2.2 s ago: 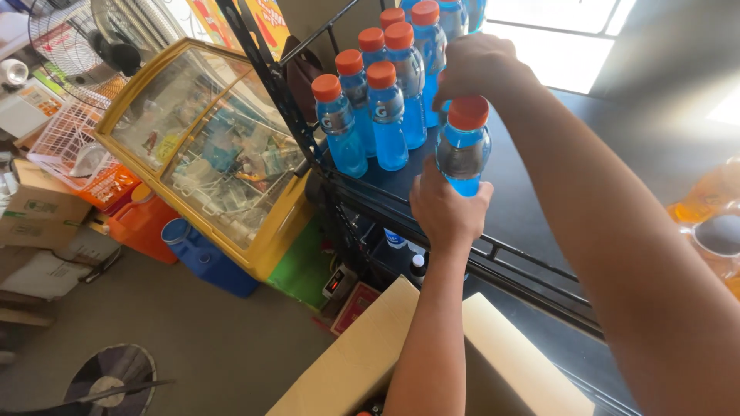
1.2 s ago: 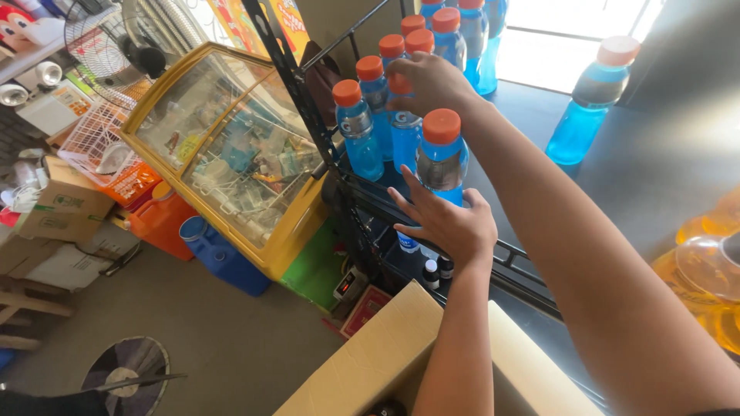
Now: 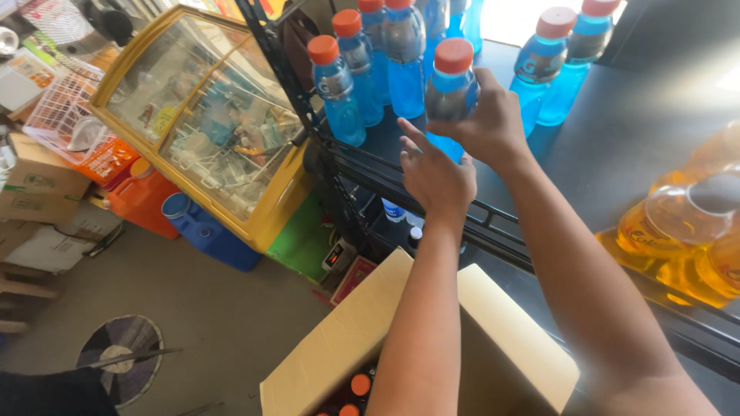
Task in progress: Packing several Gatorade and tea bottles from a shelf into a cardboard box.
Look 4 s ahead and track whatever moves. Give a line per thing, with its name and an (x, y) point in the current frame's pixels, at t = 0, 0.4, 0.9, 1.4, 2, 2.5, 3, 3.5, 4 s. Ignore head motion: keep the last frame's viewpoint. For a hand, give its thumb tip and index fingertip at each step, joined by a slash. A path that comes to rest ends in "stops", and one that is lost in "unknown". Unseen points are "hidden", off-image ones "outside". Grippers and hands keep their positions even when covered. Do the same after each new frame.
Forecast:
blue Gatorade bottle: (450, 102) (481, 81) (490, 129) (550, 170) (555, 168) (553, 165) (552, 163) (560, 164) (557, 159)
blue Gatorade bottle: (336, 92) (336, 92) (352, 54) (524, 99) (603, 79) stops
blue Gatorade bottle: (358, 65) (358, 65) (358, 65) (358, 65) (358, 65) (396, 75) (516, 109) (534, 91) (534, 91)
blue Gatorade bottle: (376, 35) (376, 35) (376, 35) (376, 35) (376, 35) (376, 35) (376, 35) (376, 35) (395, 64)
left hand: (470, 153)/(401, 119) (429, 119)/(415, 83) (360, 61)/(312, 38) (532, 89)/(480, 53) (488, 146)/(496, 111) (390, 66)/(368, 19) (510, 106)/(491, 52) (390, 19)/outside (374, 62)/(364, 27)
right hand: (427, 135)/(460, 81) (454, 89)/(519, 45) (458, 146)/(517, 87) (510, 166)/(587, 131) (517, 165)/(597, 133) stops

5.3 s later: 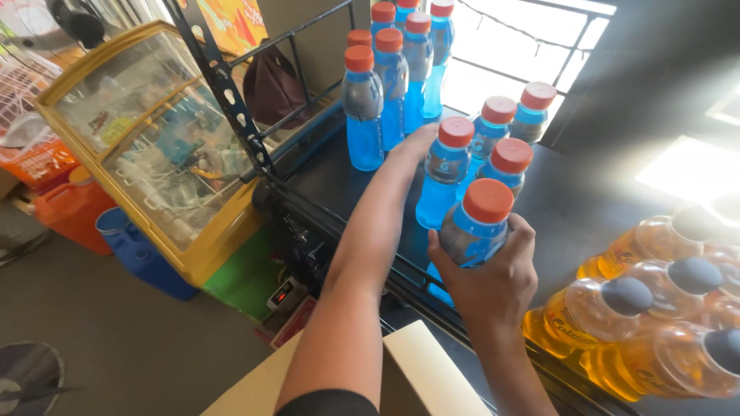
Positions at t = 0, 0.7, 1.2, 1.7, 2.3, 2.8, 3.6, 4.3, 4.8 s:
blue Gatorade bottle: (358, 43) (358, 43) (358, 43) (358, 43) (358, 43) (332, 64) (311, 136) (444, 119) (441, 130)
left hand: (459, 139)/(463, 117) (457, 128)/(455, 119) (442, 122)/(443, 123) (430, 149)/(430, 136) (322, 74)/(325, 25) (344, 74)/(348, 47) (317, 93)/(300, 92) (478, 92)/(460, 73) (398, 113)/(357, 76)
right hand: (434, 238)/(508, 218) (437, 239)/(511, 220) (433, 240)/(505, 219) (436, 242)/(508, 222) (426, 227)/(496, 207) (427, 227)/(495, 207) (433, 228)/(503, 211) stops

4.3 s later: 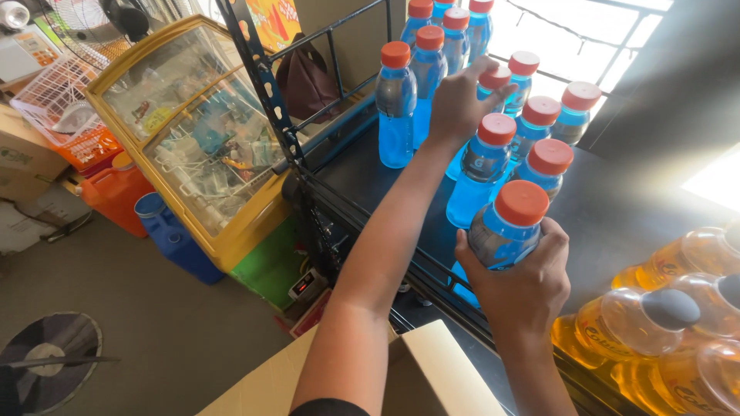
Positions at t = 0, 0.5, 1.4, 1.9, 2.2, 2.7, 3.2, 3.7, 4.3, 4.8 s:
blue Gatorade bottle: (502, 239) (493, 246) (393, 396) outside (350, 374) (329, 378) (333, 382) (321, 354) stops
blue Gatorade bottle: (480, 116) (463, 124) stops
blue Gatorade bottle: (395, 105) (403, 95) (323, 374) (371, 403) (377, 397) (351, 391) (343, 397) (335, 393) hidden hidden
left hand: (515, 86)/(496, 65) (423, 107)/(382, 67) (343, 407)/(311, 333) outside/(362, 384) outside/(371, 377) (359, 405)/(343, 379) (352, 406)/(343, 383) (352, 401)/(333, 379) (336, 373)/(321, 348) unknown
right hand: (462, 236)/(542, 220) (466, 236)/(543, 224) (511, 390)/(531, 364) outside/(414, 377) (410, 371)/(415, 336) (386, 369)/(385, 336) (382, 376)/(383, 340) (388, 364)/(398, 333) (346, 352)/(353, 323) (356, 94)/(372, 44)

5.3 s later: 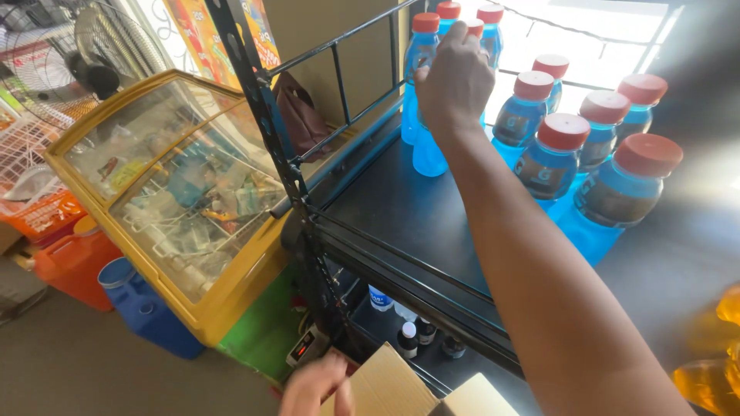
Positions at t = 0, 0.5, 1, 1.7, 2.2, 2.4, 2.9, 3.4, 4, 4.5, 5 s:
blue Gatorade bottle: (435, 127) (425, 162) (394, 157) (385, 158) (391, 267) outside outside outside outside outside outside
blue Gatorade bottle: (472, 46) (472, 46) (472, 46) (484, 133) hidden outside outside outside outside outside outside
right hand: (425, 63)/(455, 36) (424, 50)/(440, 64) (443, 93)/(474, 37) (429, 126)/(444, 102) (479, 245)/(521, 212) outside outside outside outside/(408, 402) (426, 405)/outside (445, 414)/outside

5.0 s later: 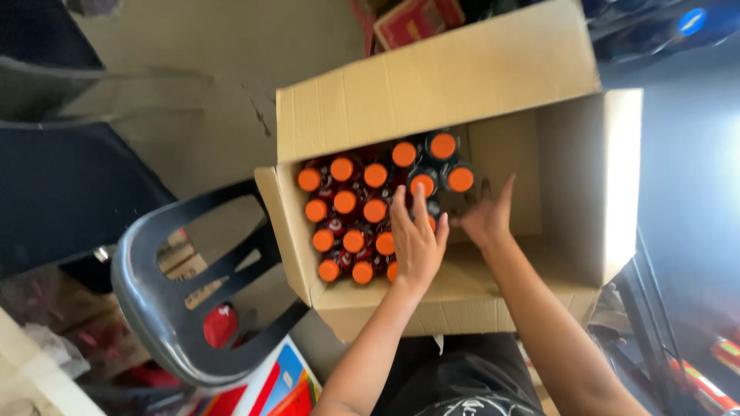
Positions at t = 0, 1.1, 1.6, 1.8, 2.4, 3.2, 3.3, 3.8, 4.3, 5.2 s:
left hand: (447, 216)/(418, 185) outside outside outside outside outside outside outside outside outside

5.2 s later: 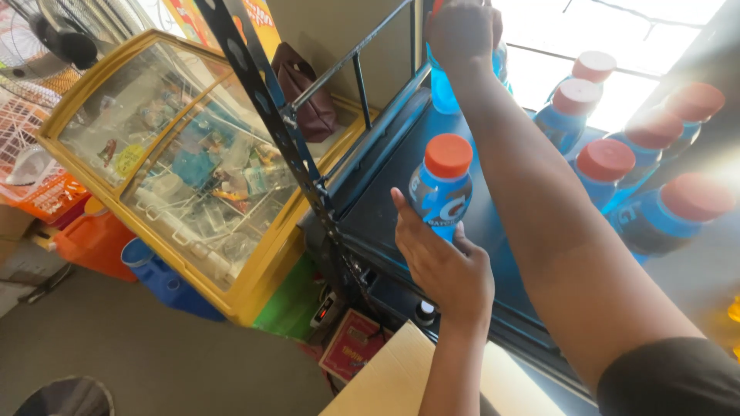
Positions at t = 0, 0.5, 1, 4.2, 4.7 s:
blue Gatorade bottle: (439, 194) (431, 201) (421, 206) outside outside
blue Gatorade bottle: (443, 69) (441, 165) (510, 310) hidden hidden
blue Gatorade bottle: (491, 64) (497, 221) (522, 325) hidden outside
left hand: (455, 227)/(390, 194) (453, 234)/(385, 210) (448, 232)/(388, 211) outside/(441, 412) outside
right hand: (434, 14)/(460, 27) (425, 85)/(456, 97) (453, 137)/(490, 143) unknown

